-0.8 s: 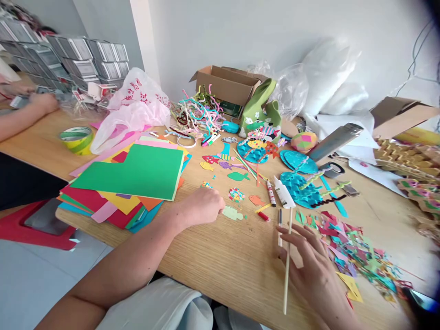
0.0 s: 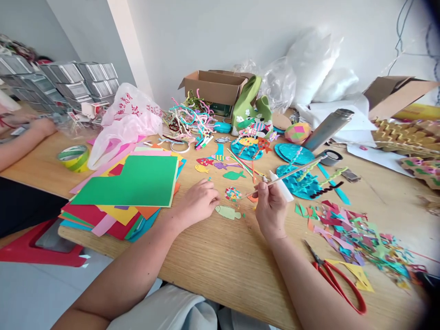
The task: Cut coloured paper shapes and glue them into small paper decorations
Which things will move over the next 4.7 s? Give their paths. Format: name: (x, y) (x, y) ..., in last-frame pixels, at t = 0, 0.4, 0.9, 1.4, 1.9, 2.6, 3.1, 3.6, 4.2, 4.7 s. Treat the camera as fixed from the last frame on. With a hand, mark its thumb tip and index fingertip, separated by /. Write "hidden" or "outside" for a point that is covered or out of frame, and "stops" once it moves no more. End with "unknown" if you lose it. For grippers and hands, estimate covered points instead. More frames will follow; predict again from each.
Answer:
thin wooden stick: (291, 173) (283, 178) (279, 180) (274, 180) (261, 182) (267, 180) (273, 183) (252, 189) (247, 191) (247, 192)
right hand: (262, 183)/(256, 193) (253, 187)/(250, 194) (252, 188)/(250, 197) (250, 189)/(247, 196) (244, 190)/(243, 198) (247, 190)/(244, 196) (249, 189)/(245, 195) (235, 198)/(233, 205) (233, 199)/(231, 207) (233, 200)/(232, 210)

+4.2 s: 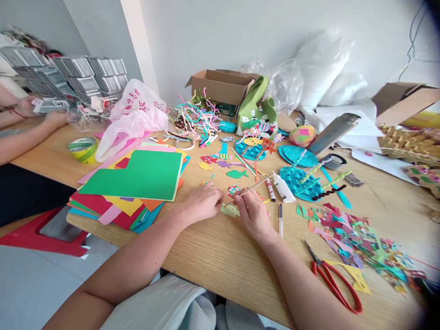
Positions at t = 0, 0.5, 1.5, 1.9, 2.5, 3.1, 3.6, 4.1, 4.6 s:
thin wooden stick: (250, 189) (250, 189) (253, 190) (285, 189) (268, 183) (272, 186) (257, 192) (253, 192) (252, 193)
right hand: (235, 196)/(233, 204) (235, 197)/(235, 207) (240, 196)/(236, 204) (257, 192)/(249, 196) (246, 189)/(242, 195) (249, 189)/(244, 194) (240, 197)/(236, 206) (237, 198)/(235, 207) (235, 199)/(233, 208)

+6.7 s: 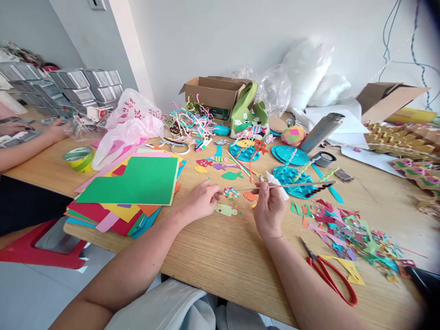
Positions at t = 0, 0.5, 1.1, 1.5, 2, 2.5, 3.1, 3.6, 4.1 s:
thin wooden stick: (289, 186) (286, 184) (288, 183) (282, 183) (266, 183) (264, 181) (258, 184) (267, 186) (253, 190)
right hand: (265, 184)/(255, 187) (264, 182)/(255, 188) (263, 183)/(255, 191) (258, 184)/(252, 192) (248, 186)/(245, 195) (244, 188)/(241, 195) (238, 189)/(235, 195) (245, 191)/(241, 198) (236, 196)/(236, 207)

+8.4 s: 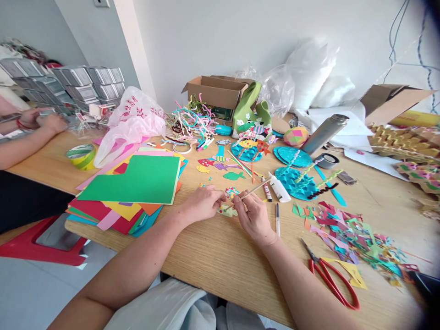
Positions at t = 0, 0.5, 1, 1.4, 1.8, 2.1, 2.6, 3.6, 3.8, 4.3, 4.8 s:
left hand: (214, 201)/(225, 203) (217, 204)/(226, 204) (216, 205)/(226, 204) (217, 205)/(226, 205) (217, 204)/(225, 206) (215, 203)/(223, 206) (215, 205)/(222, 214) stops

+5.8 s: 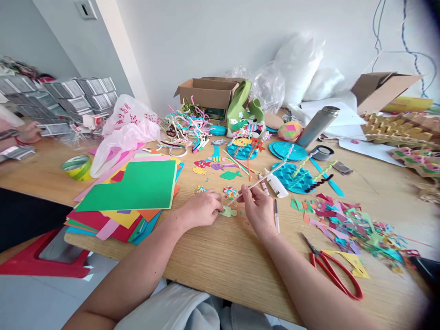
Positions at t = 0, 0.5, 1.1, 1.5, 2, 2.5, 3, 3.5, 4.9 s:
thin wooden stick: (256, 184) (262, 182) (268, 178) (282, 180) (284, 187) (276, 188) (277, 180) (279, 180) (274, 180)
left hand: (215, 208)/(223, 214) (215, 209)/(224, 213) (214, 209)/(223, 213) (209, 201)/(222, 201) (205, 194)/(217, 193) (203, 189)/(215, 183) (206, 191)/(219, 186) (216, 202)/(225, 212) (216, 205)/(224, 213)
right hand: (243, 184)/(239, 197) (247, 183)/(242, 195) (249, 182)/(244, 194) (260, 181)/(251, 189) (257, 185)/(251, 184) (252, 185)/(250, 184) (252, 184)/(249, 191) (253, 183)/(250, 188) (248, 185)/(245, 189)

